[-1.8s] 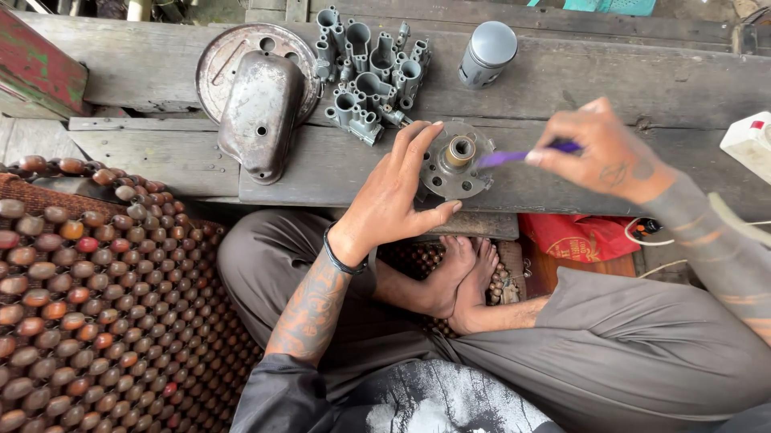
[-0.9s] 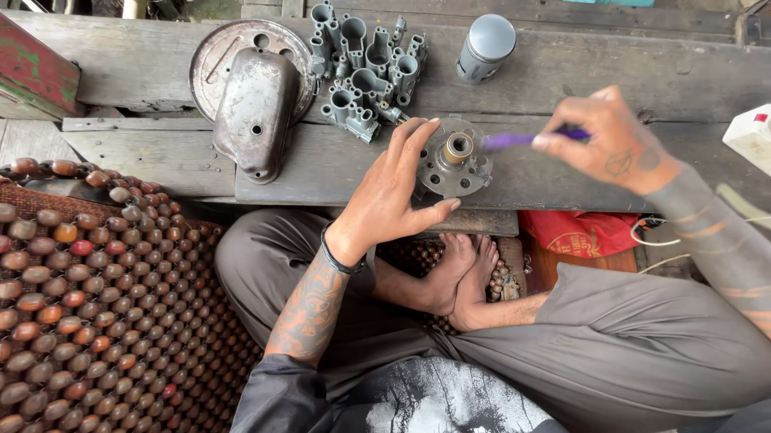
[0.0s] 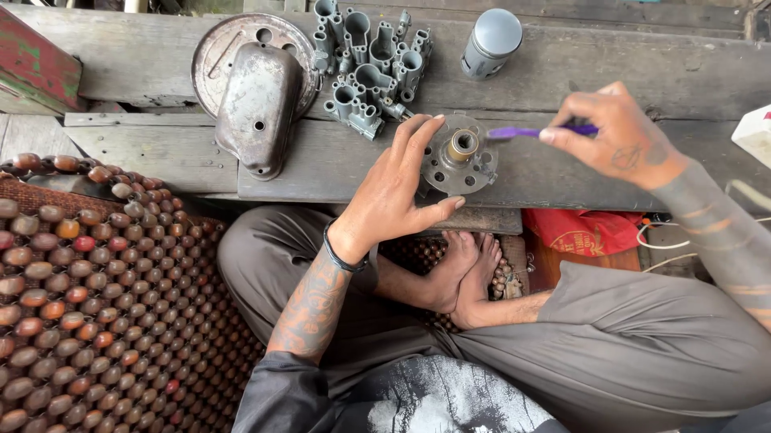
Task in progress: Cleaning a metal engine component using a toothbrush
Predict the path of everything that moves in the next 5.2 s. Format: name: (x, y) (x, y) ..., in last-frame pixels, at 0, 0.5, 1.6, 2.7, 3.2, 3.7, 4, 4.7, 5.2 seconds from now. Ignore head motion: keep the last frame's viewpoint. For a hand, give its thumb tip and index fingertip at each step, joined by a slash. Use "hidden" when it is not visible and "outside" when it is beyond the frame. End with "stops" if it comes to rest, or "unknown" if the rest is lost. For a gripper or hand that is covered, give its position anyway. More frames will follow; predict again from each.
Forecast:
purple toothbrush: (541, 131) (518, 167) (533, 148) (533, 148) (518, 173) (546, 137) (546, 133) (523, 165) (550, 133)
right hand: (545, 139)/(560, 140) (528, 174)/(543, 168) (539, 153)/(552, 154) (540, 155)/(556, 149) (527, 180)/(543, 173) (550, 143)/(564, 142) (553, 141)/(565, 138) (532, 170)/(549, 168) (556, 139)/(571, 140)

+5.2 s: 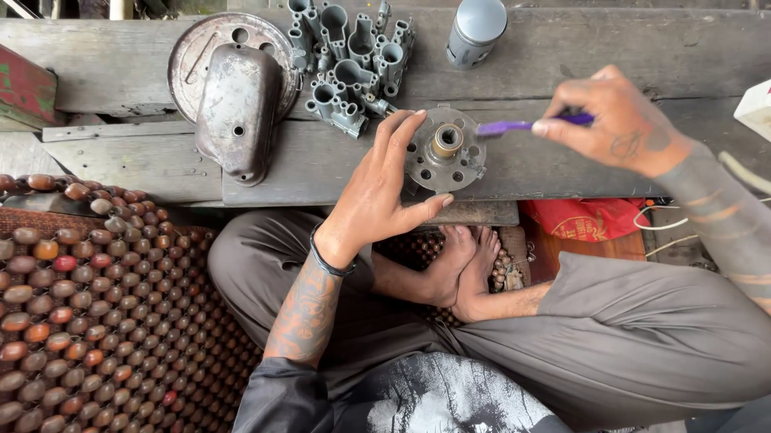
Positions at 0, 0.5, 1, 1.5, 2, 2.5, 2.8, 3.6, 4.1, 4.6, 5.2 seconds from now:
purple toothbrush: (534, 125) (518, 149) (511, 160) (535, 123) (505, 163) (524, 137) (525, 135) (508, 159) (509, 156) (525, 131) (520, 136)
right hand: (540, 131)/(555, 131) (526, 157)/(546, 151) (519, 165)/(539, 161) (542, 129)/(556, 128) (515, 169)/(529, 165) (530, 145)/(542, 145) (531, 140)/(546, 142) (519, 165)/(532, 160) (520, 163)/(533, 159) (533, 138)/(546, 136) (525, 142)/(542, 139)

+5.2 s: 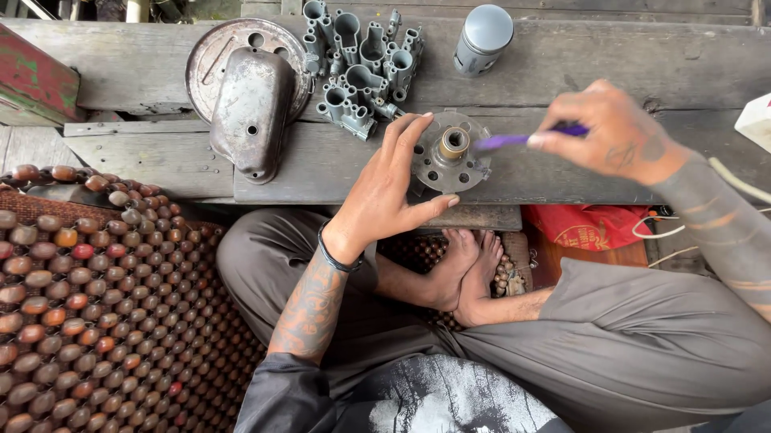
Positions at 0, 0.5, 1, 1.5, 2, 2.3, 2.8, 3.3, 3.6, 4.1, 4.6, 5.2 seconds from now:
purple toothbrush: (530, 138) (506, 175) (535, 136) (516, 163) (522, 155) (527, 150) (522, 150) (513, 165) (519, 156) (531, 137) (510, 170) (519, 155)
right hand: (535, 145)/(552, 143) (517, 179)/(530, 174) (540, 140)/(553, 143) (524, 168)/(545, 166) (526, 161)/(544, 163) (534, 155)/(549, 156) (530, 156)/(542, 157) (522, 167)/(537, 166) (526, 161)/(542, 162) (537, 143)/(548, 142) (519, 174)/(529, 173) (526, 160)/(541, 162)

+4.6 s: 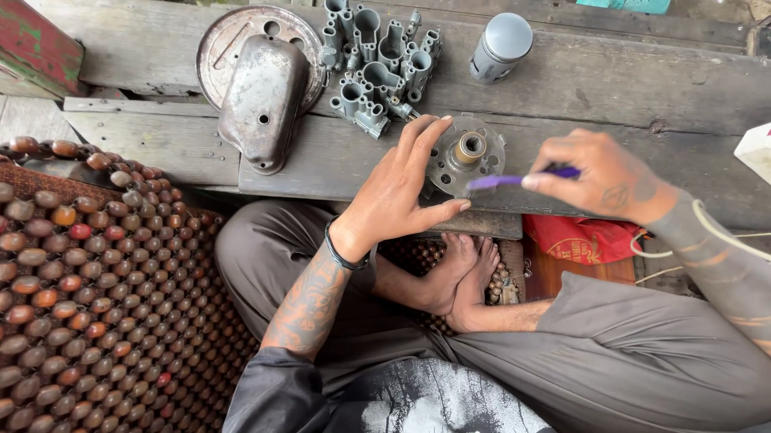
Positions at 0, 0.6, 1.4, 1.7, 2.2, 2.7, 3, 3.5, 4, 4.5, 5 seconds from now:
purple toothbrush: (523, 179) (532, 165) (539, 153) (532, 160) (536, 168) (551, 145) (552, 143) (522, 181) (544, 148) (530, 160) (526, 174)
right hand: (531, 183)/(541, 183) (539, 170)/(553, 173) (544, 158)/(559, 159) (543, 167)/(554, 165) (544, 175)/(555, 175) (562, 151)/(564, 151) (564, 150)/(566, 147) (532, 185)/(543, 182) (550, 154)/(561, 151) (537, 166)/(551, 162) (534, 179)/(547, 176)

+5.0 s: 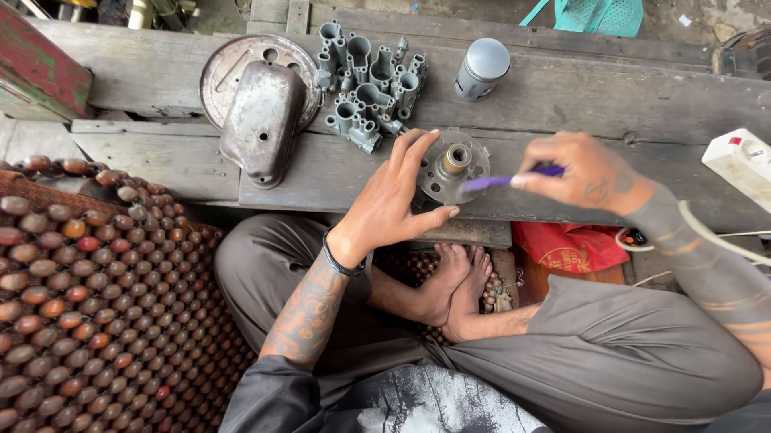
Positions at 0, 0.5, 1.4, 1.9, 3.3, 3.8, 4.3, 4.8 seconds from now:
purple toothbrush: (512, 179) (534, 152) (533, 155) (512, 185) (511, 186) (531, 156) (513, 177) (511, 177)
right hand: (519, 183)/(532, 181) (543, 157)/(548, 156) (541, 159)/(548, 159) (520, 189)/(531, 184) (519, 190)/(531, 186) (538, 162)/(548, 159) (523, 182)/(539, 175) (520, 182)/(536, 177)

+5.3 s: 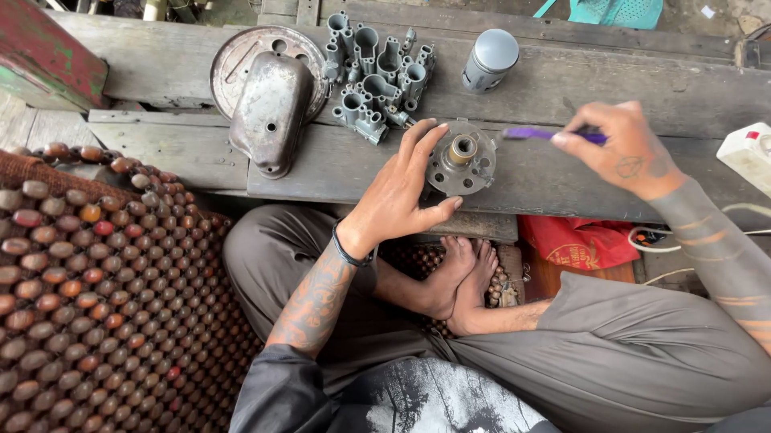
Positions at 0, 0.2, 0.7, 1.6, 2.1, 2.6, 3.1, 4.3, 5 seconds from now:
purple toothbrush: (554, 136) (540, 155) (559, 159) (702, 99) (639, 117) (580, 133) (527, 148) (511, 155) (536, 129)
left hand: (457, 204)/(443, 127) (452, 204)/(442, 122) (427, 240)/(406, 196) (462, 272)/(465, 259) (451, 282)/(453, 265) (421, 250)/(432, 232) (456, 202)/(421, 117) (443, 192)/(419, 119) (440, 193)/(420, 122)
right hand: (559, 141)/(573, 140) (546, 159)/(553, 156) (561, 166)/(564, 156) (731, 55)/outside unknown

